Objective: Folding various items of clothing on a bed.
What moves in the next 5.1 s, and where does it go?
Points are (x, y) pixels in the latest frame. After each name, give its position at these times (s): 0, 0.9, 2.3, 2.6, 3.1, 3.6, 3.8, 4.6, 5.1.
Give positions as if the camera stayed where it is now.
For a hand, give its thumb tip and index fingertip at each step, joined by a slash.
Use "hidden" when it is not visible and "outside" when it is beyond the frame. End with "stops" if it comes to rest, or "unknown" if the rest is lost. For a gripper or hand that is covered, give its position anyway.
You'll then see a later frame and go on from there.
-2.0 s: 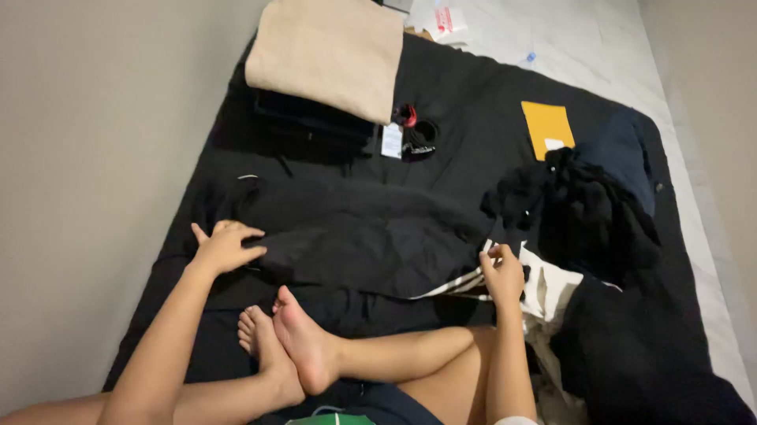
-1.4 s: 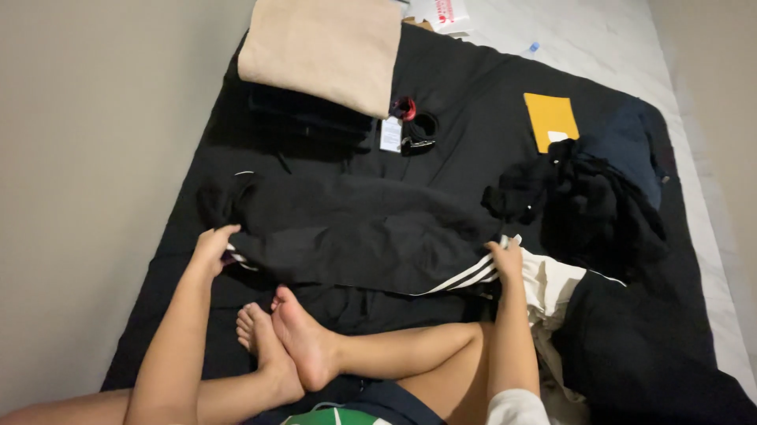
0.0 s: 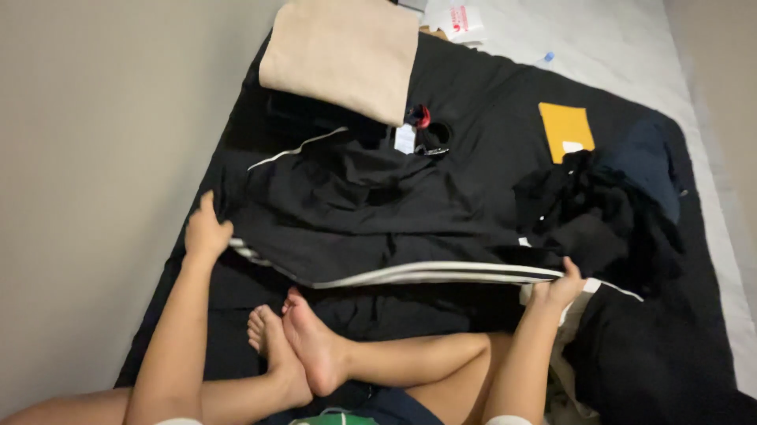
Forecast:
black track jacket with white stripes: (378, 218) (378, 211) (372, 232) (370, 225) (416, 129) (364, 212) (365, 219) (358, 233) (358, 233)
left hand: (231, 225)/(209, 193) (331, 256)/(339, 245) (290, 330)/(284, 318) (297, 256)/(287, 251) (212, 57)/(193, 55) (245, 268)/(252, 260) (236, 264)/(247, 262) (330, 241)/(334, 212) (305, 238)/(294, 209)
right hand: (565, 255)/(577, 247) (615, 263)/(611, 235) (512, 286)/(523, 294) (502, 284)/(514, 294) (680, 222)/(671, 206) (513, 280)/(519, 288) (531, 277)/(537, 280) (315, 270)/(314, 239) (450, 225)/(472, 208)

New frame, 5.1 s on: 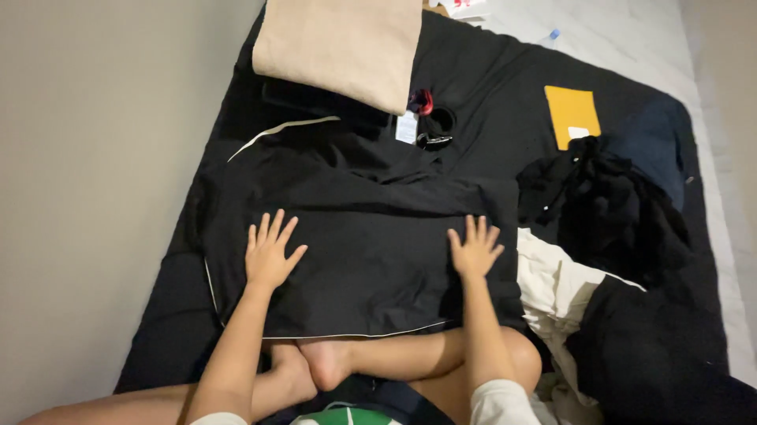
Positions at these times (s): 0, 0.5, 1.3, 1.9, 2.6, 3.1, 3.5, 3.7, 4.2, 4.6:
left hand: (305, 245)/(293, 216) (297, 246)/(282, 220) (287, 245)/(275, 220) (282, 247)/(270, 223) (279, 247)/(270, 222) (279, 244)/(270, 221) (276, 248)/(268, 225) stops
right hand: (450, 231)/(473, 214) (396, 244)/(404, 218) (450, 232)/(473, 221) (300, 251)/(297, 220) (278, 314)/(268, 287) (428, 234)/(441, 209) (393, 295)/(383, 272) (421, 247)/(428, 218) (391, 246)/(400, 218) (354, 249)/(365, 219)

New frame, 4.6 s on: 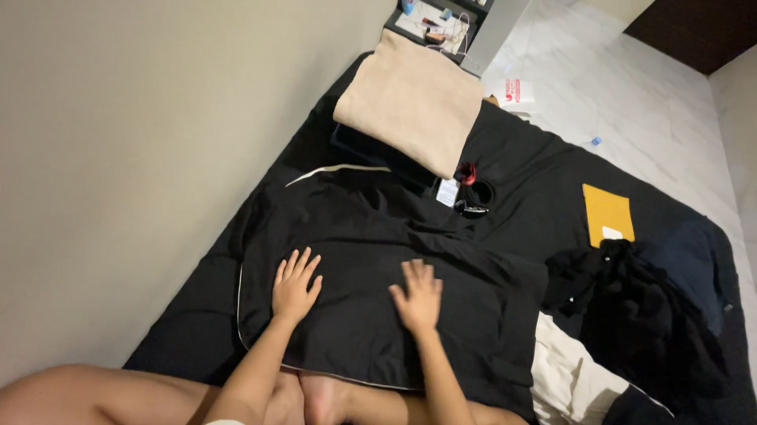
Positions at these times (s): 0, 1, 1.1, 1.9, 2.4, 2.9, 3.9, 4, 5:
right hand: (390, 288)/(405, 263) (333, 284)/(333, 254) (360, 270)/(364, 239) (378, 276)/(386, 250) (360, 267)/(369, 239) (392, 265)/(403, 242) (362, 265)/(376, 235) (366, 263)/(380, 234) (362, 285)/(372, 256)

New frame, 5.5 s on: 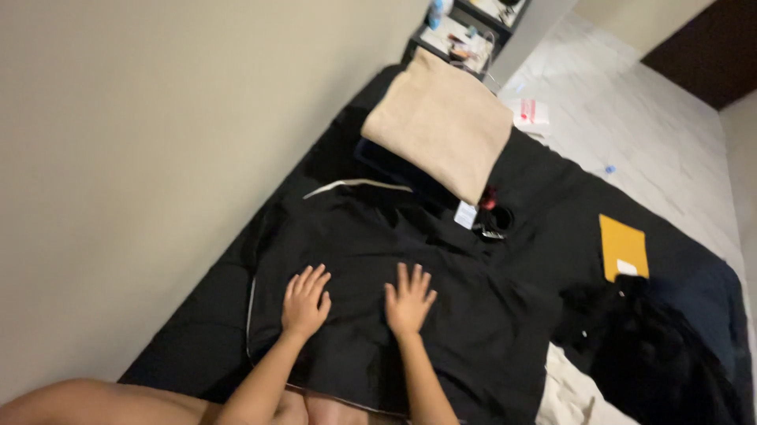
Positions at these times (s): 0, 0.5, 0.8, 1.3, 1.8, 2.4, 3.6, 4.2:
left hand: (327, 292)/(327, 272) (327, 291)/(328, 272) (328, 293)/(333, 267) (335, 285)/(341, 255) (340, 290)/(334, 260) (361, 291)/(362, 256) (337, 295)/(333, 266) (340, 261)/(337, 231)
right hand: (385, 285)/(403, 263) (331, 301)/(333, 276) (333, 316)/(339, 287) (437, 310)/(462, 292) (410, 314)/(428, 294) (403, 315)/(417, 294) stops

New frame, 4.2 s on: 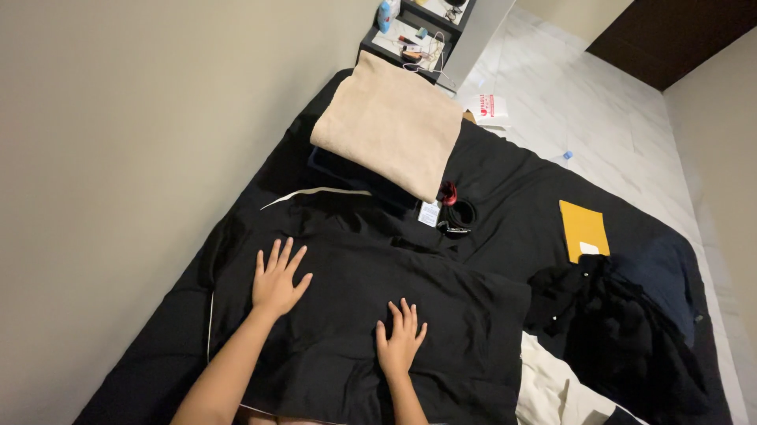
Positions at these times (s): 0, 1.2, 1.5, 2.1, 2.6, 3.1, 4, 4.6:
left hand: (310, 275)/(303, 244) (325, 301)/(325, 271) (328, 294)/(330, 263) (330, 298)/(328, 270) (331, 299)/(327, 272) (334, 295)/(333, 265) (331, 299)/(328, 269) (333, 298)/(329, 270)

